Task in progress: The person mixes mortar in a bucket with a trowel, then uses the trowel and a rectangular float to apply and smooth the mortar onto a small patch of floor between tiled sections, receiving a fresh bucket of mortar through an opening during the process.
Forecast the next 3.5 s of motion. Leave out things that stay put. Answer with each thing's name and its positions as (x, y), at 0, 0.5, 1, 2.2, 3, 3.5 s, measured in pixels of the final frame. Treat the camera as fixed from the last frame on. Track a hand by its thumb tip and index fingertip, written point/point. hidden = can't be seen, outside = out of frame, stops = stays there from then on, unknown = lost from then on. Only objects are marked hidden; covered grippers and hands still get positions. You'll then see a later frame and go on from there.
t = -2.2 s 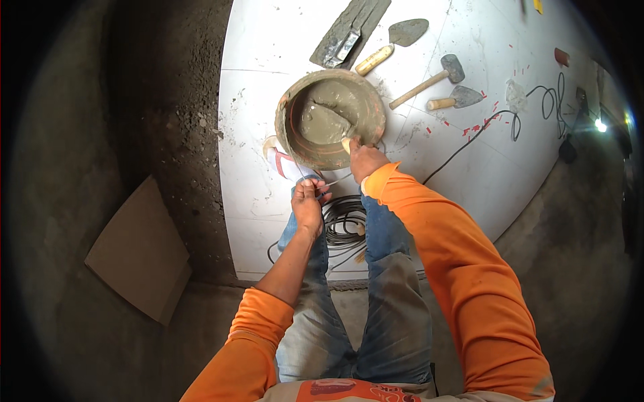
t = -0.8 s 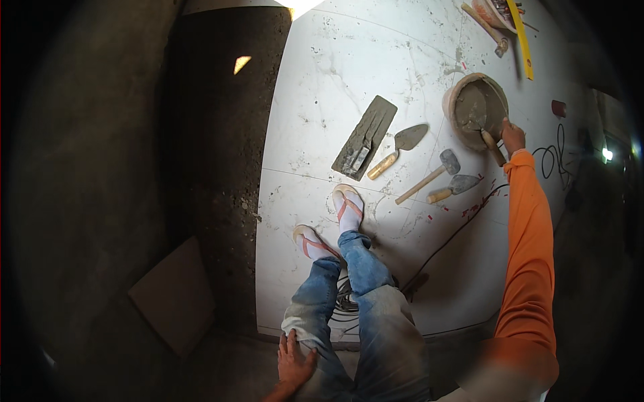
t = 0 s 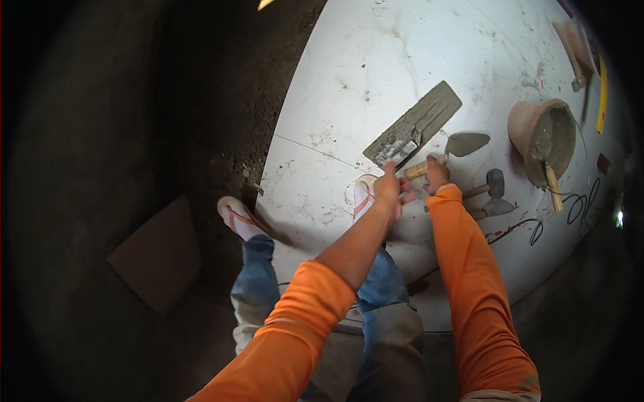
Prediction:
rectangular metal float: (413, 126) (372, 129) (119, 89) (100, 77) (97, 107) (113, 113)
large pointed trowel with wooden handle: (448, 155) (473, 159) (125, 69) (248, 123) (163, 127) (179, 128)
left hand: (393, 162)/(398, 176) (348, 135)/(344, 138) (113, 100)/(111, 92) (86, 89)/(92, 85) (82, 108)/(89, 105) (87, 120)/(97, 115)
right hand: (433, 154)/(434, 167) (452, 184)/(458, 184) (139, 121)/(137, 88) (251, 167)/(259, 143) (154, 181)/(163, 155) (172, 172)/(183, 156)

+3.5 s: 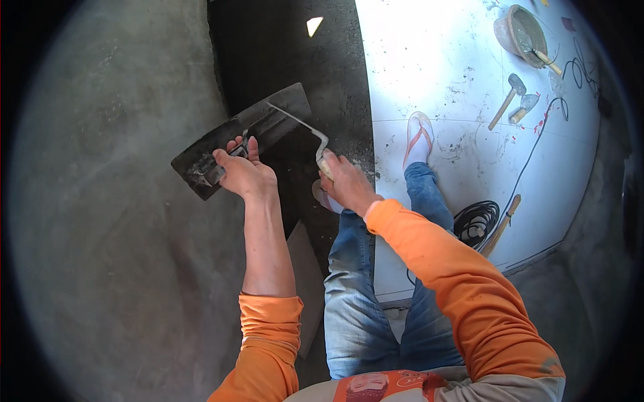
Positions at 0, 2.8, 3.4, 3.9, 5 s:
rectangular metal float: (243, 140) (262, 177) (265, 182) (269, 182) (297, 200)
large pointed trowel with wooden handle: (316, 134) (332, 169) (338, 180) (340, 179) (354, 160)
left hand: (217, 149)/(222, 147) (242, 192)/(246, 189) (244, 192)/(249, 191) (241, 195)/(250, 190) (327, 195)/(317, 184)
right hand: (328, 170)/(333, 152) (345, 205)/(350, 188) (360, 203)/(356, 188) (359, 203)/(356, 187) (381, 187)/(377, 169)

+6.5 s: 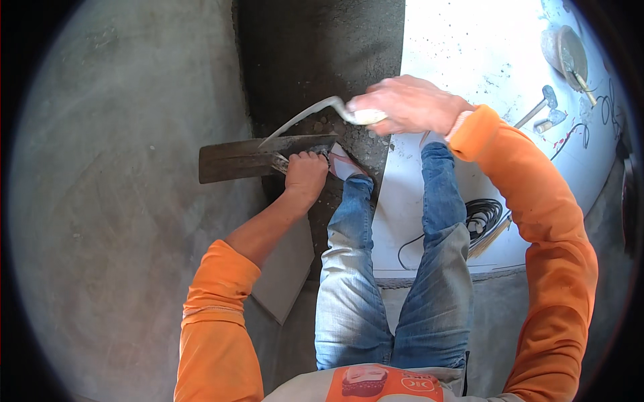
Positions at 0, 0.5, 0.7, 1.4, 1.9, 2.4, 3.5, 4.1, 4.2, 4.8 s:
rectangular metal float: (266, 159) (239, 134) (242, 143) (273, 156) (283, 161) (319, 146) (299, 180) (309, 172) (300, 178) (317, 200)
large pointed trowel with wooden handle: (328, 103) (384, 77) (361, 85) (338, 132) (341, 122) (379, 118) (346, 130) (384, 125) (348, 184) (334, 185)
left hand: (317, 166)/(315, 163) (297, 141)/(294, 138) (295, 135)/(293, 135) (316, 159)/(315, 147) (320, 157)/(321, 149) (318, 160)/(310, 143) (308, 149)/(287, 141) (276, 126)/(293, 129) (272, 131)/(298, 130) (306, 154)/(333, 157)
right hand: (384, 126)/(361, 107) (416, 105)/(406, 92) (382, 136)/(377, 110) (376, 162)/(373, 141) (374, 155)/(375, 137) (395, 159)/(397, 141) (350, 174)/(357, 160) (379, 174)/(385, 152) (369, 227)/(365, 200) (369, 208)/(357, 185)

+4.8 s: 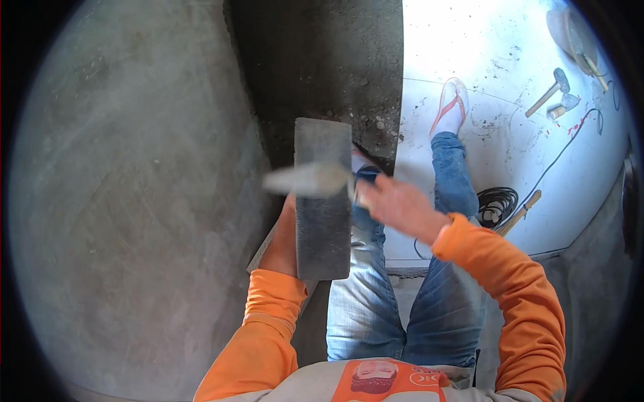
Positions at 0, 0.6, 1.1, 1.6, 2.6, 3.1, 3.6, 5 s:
rectangular metal float: (323, 198) (337, 194) (320, 208) (320, 194) (331, 191) (403, 127) (447, 82) hidden
large pointed trowel with wooden handle: (339, 182) (369, 234) (365, 196) (362, 230) (383, 85) (501, 70) (528, 86) hidden
left hand: (310, 152)/(338, 153) (313, 143)/(341, 149) (315, 155)/(342, 152) (311, 149)/(333, 142) (325, 145)/(344, 143) (395, 100)/(380, 106) (474, 118)/(472, 112) (372, 260)/(361, 235)
right hand: (376, 204)/(363, 182) (408, 220)/(389, 212) (395, 223)/(388, 194) (387, 245)/(380, 226) (384, 128)/(389, 112) (485, 73)/(487, 78) (524, 88)/(521, 93) unknown

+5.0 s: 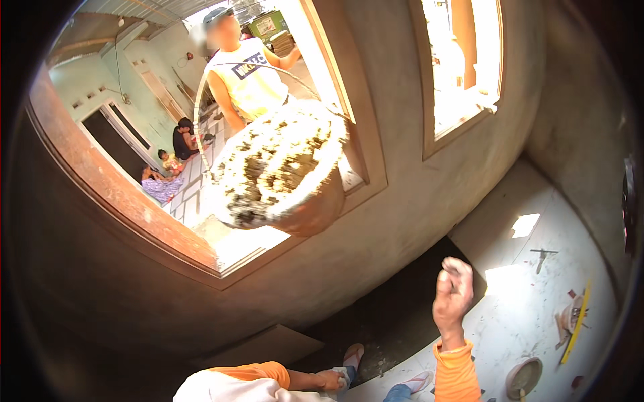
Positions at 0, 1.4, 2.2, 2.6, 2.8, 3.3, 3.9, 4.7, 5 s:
worn orange bucket with wire handle: (282, 169) (397, 354) (396, 330) (417, 350) (422, 380) outside hidden hidden hidden
left hand: (343, 385)/(344, 376) (380, 329)/(396, 338) (358, 329)/(378, 347) (391, 354)/(377, 361) (344, 375)/(362, 380) (272, 361)/(296, 369) (134, 315)/(151, 308) (211, 346)/(229, 348) outside/(278, 399)
right hand: (445, 278)/(452, 267) (405, 278)/(426, 299) (437, 306)/(437, 315) (459, 341)/(451, 346) (504, 394)/(496, 384) unknown

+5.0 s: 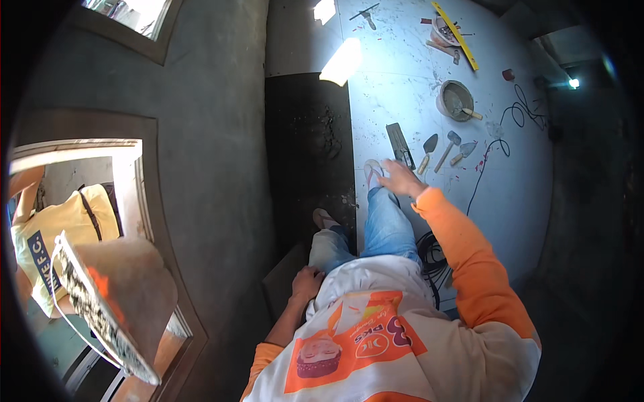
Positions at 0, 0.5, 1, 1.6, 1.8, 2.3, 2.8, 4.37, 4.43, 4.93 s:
large pointed trowel with wooden handle: (428, 153) (428, 153) (430, 152) (346, 125) (326, 137) (303, 109) (315, 138) (281, 95) (281, 92) (296, 88)
left hand: (326, 274)/(320, 274) (343, 223)/(343, 228) (339, 169)/(335, 176) (351, 199)/(348, 200) (354, 195)/(352, 192) (353, 190)/(351, 187) (340, 184)/(339, 181) unknown
right hand: (379, 180)/(382, 167) (401, 156)/(410, 154) (429, 147)/(439, 153) (363, 133)/(362, 128) (345, 139)/(342, 133) (314, 114)/(314, 109) (332, 140)/(328, 135) (278, 105)/(278, 103) (277, 104)/(278, 101) (287, 97)/(289, 96)

